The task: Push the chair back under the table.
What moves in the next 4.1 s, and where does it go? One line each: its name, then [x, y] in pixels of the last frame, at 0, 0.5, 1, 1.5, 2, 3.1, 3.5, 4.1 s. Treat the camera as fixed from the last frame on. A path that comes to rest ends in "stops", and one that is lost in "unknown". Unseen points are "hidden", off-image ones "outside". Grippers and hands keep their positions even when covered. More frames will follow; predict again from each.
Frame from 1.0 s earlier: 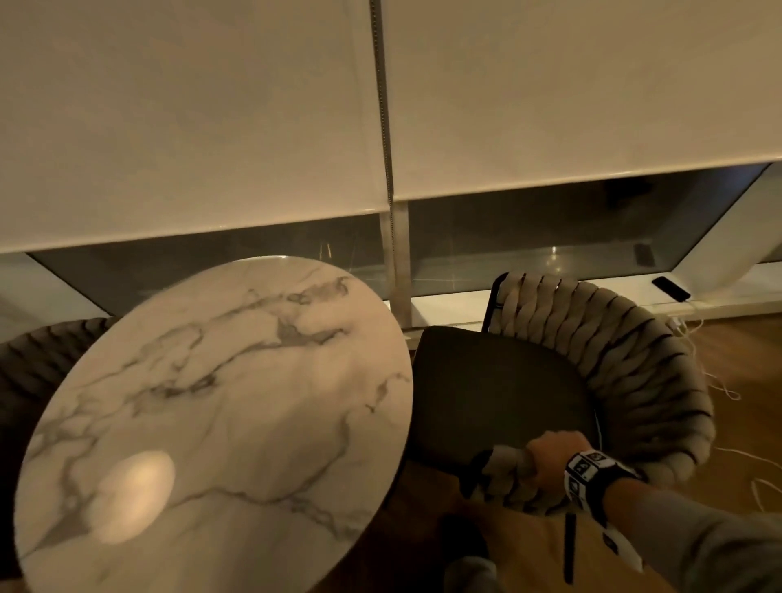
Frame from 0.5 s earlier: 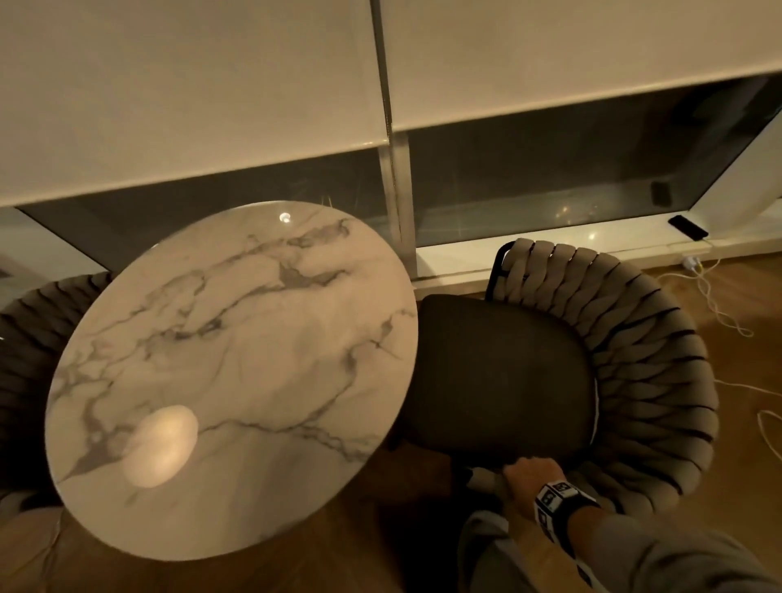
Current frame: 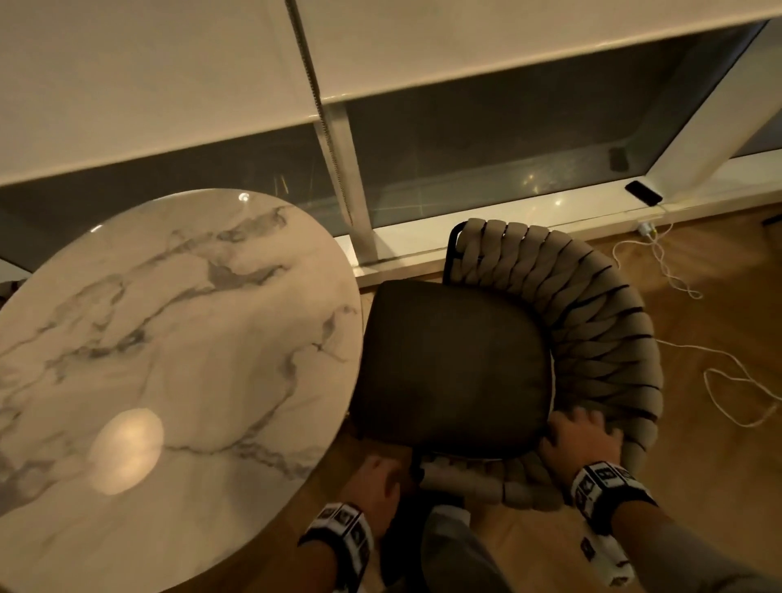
gray woven-back chair: hidden [514, 359] [467, 323] [427, 298] [428, 305] [440, 320] [444, 326] [446, 329]

